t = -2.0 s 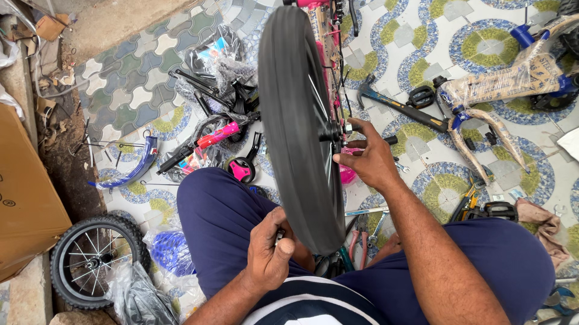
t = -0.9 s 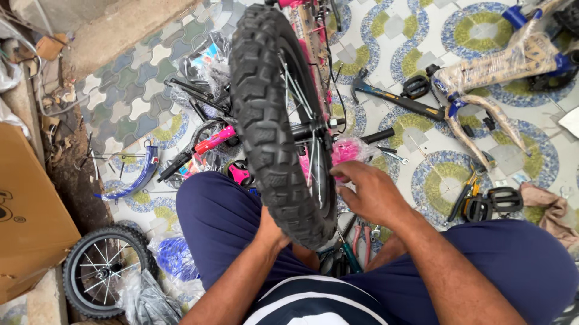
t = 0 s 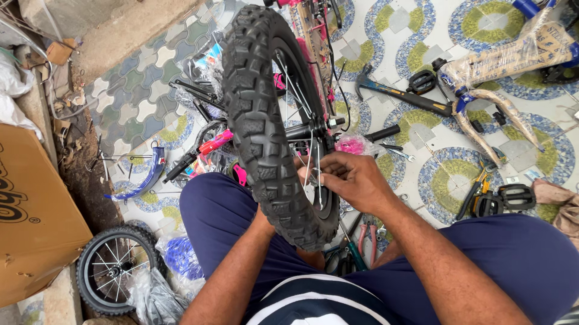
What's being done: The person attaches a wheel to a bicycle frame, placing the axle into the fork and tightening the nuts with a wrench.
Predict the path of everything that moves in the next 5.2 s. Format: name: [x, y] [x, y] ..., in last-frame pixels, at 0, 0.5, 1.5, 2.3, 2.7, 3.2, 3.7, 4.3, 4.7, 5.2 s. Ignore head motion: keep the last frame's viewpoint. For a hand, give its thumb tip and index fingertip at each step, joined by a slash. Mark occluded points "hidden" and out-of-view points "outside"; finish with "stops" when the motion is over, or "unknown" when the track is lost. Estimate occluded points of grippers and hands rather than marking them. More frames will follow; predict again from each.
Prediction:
round silver spoke key: hidden hidden [349, 165] [321, 171] [316, 174] [313, 172] [318, 177] stops
left hand: [309, 172]/[312, 162] [311, 174]/[311, 162] [306, 169]/[308, 160] [306, 170]/[307, 159] [308, 170]/[308, 157] [312, 175]/[313, 160] [308, 177]/[315, 163] [310, 177]/[312, 168] [308, 179]/[316, 171] [317, 180]/[318, 177]
right hand: [319, 178]/[319, 169] [317, 184]/[318, 174] [348, 162]/[342, 156] [323, 167]/[323, 157] [318, 174]/[312, 160] [314, 179]/[319, 168] [322, 184]/[321, 173] [331, 186]/[325, 166] stops

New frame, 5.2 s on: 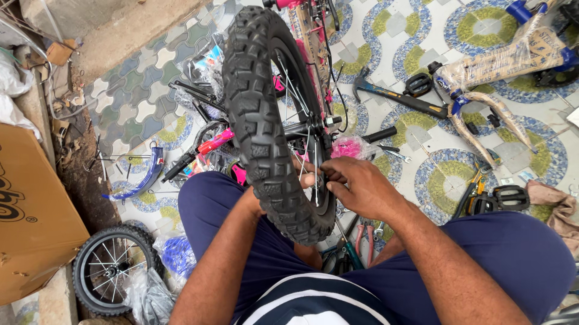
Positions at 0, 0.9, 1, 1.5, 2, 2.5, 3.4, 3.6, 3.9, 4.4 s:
round silver spoke key: [321, 178] [316, 199] [315, 201] [312, 190] hidden hidden [315, 181] [316, 183] hidden hidden
left hand: [316, 180]/[317, 177] [311, 193]/[315, 183] [321, 189]/[315, 181] [299, 192]/[313, 173] [324, 192]/[319, 177] [308, 172]/[307, 157] [309, 191]/[309, 174] [309, 188]/[312, 172] [311, 188]/[316, 170] [309, 202]/[318, 180]
right hand: [330, 185]/[324, 168] [332, 212]/[324, 170] [331, 208]/[324, 168] [330, 210]/[323, 169] [330, 185]/[318, 178] [316, 173]/[321, 167] [315, 191]/[310, 170] [326, 190]/[318, 175] [346, 205]/[330, 170] [340, 235]/[333, 194]

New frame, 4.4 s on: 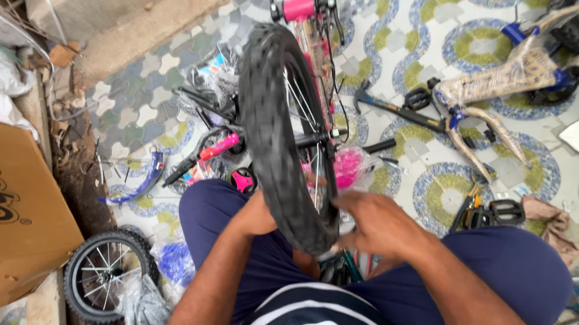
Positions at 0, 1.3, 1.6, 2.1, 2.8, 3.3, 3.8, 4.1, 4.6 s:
black knobby bicycle wheel: [289, 140] [302, 140] [304, 137] [297, 145] [298, 147] [301, 141] [297, 140] [300, 138] [312, 140]
left hand: [312, 210]/[320, 189] [317, 195]/[313, 183] [260, 147]/[264, 132] [279, 213]/[287, 185] [227, 109]/[254, 86] [277, 205]/[283, 197] [235, 139]/[238, 117] [266, 199]/[288, 171] [273, 213]/[286, 209]
right hand: [341, 244]/[335, 203] [330, 188]/[322, 176] [332, 168]/[337, 161] [337, 165]/[350, 142] [331, 168]/[347, 146] [333, 167]/[347, 146] stops

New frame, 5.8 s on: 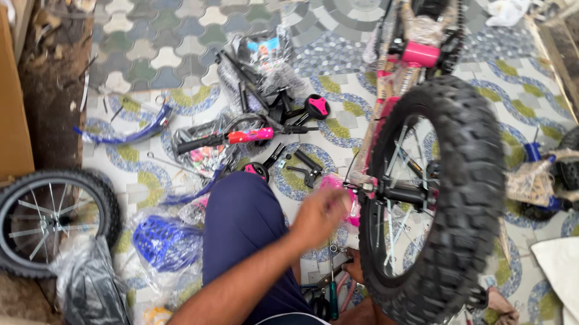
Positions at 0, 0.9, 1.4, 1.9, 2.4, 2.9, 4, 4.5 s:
black knobby bicycle wheel: [430, 199] [353, 184] [350, 193] [365, 198] [379, 193] [379, 197] [367, 207] [376, 205]
long silver ring wrench: hidden hidden hidden [396, 247] [459, 254] [453, 255] [426, 195] [474, 190]
left hand: [344, 208]/[346, 194] [351, 167]/[365, 172] [353, 186]/[362, 183] [364, 193]/[365, 179] [359, 186]/[364, 174] [358, 186]/[366, 175] [361, 188]/[363, 180] [368, 189]/[371, 174]
right hand: [373, 248]/[379, 245] [397, 172]/[383, 170] [369, 259]/[369, 252] [400, 266]/[405, 254] [443, 278]/[458, 242] [435, 282]/[456, 244] [415, 186]/[418, 180] [441, 171]/[433, 181]

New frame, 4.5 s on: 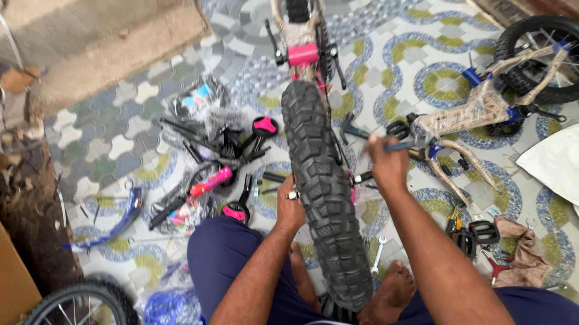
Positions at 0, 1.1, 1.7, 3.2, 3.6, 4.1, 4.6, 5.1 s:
black knobby bicycle wheel: [326, 196] [318, 184] [320, 182] [355, 173] [349, 166] [352, 155] [366, 159] [344, 174]
long silver ring wrench: [398, 146] [372, 226] [372, 221] [411, 257] [414, 233] [431, 232] [472, 249] [401, 186]
left hand: [312, 185]/[310, 170] [317, 183]/[316, 175] [319, 183]/[312, 165] [315, 191]/[311, 166] [304, 168]/[299, 129] [302, 212]/[299, 205] [330, 205]/[349, 203] [327, 205]/[354, 204]
right hand: [369, 140]/[370, 151] [365, 201]/[360, 179] [367, 201]/[360, 182] [412, 279]/[425, 254] [421, 248]/[423, 226] [424, 250]/[433, 211] [425, 199]/[416, 190] [399, 186]/[403, 172]

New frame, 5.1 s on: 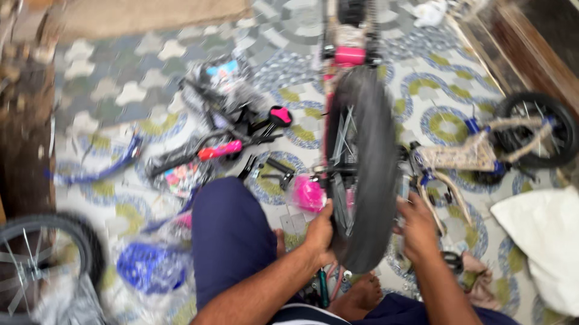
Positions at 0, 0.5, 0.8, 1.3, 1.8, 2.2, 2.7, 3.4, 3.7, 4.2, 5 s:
black knobby bicycle wheel: [362, 170] [336, 184] [339, 189] [350, 180] [354, 184] [359, 179] [350, 186] [358, 184] [358, 172] [356, 184] [361, 180]
long silver ring wrench: [401, 200] [358, 160] [355, 166] [377, 173] [365, 186] [368, 181] [384, 204] [373, 187] [376, 197] [377, 184] [373, 181]
left hand: [329, 201]/[354, 206] [308, 188]/[308, 181] [333, 173]/[334, 169] [296, 143]/[305, 146] [318, 139]/[318, 132] [322, 137]/[318, 129] [326, 139]/[322, 138] [331, 135]/[327, 134] [324, 133]/[321, 130] [329, 136]/[325, 136] [328, 135]/[325, 135]
right hand: [400, 199]/[404, 190] [376, 156]/[352, 154] [374, 159]/[345, 160] [383, 178]/[370, 180] [377, 181]/[363, 190] [376, 191]/[367, 202] [393, 197]/[374, 213] [379, 188]/[385, 173] [377, 221]/[371, 243] [392, 186]/[392, 173] [388, 184]/[368, 176]

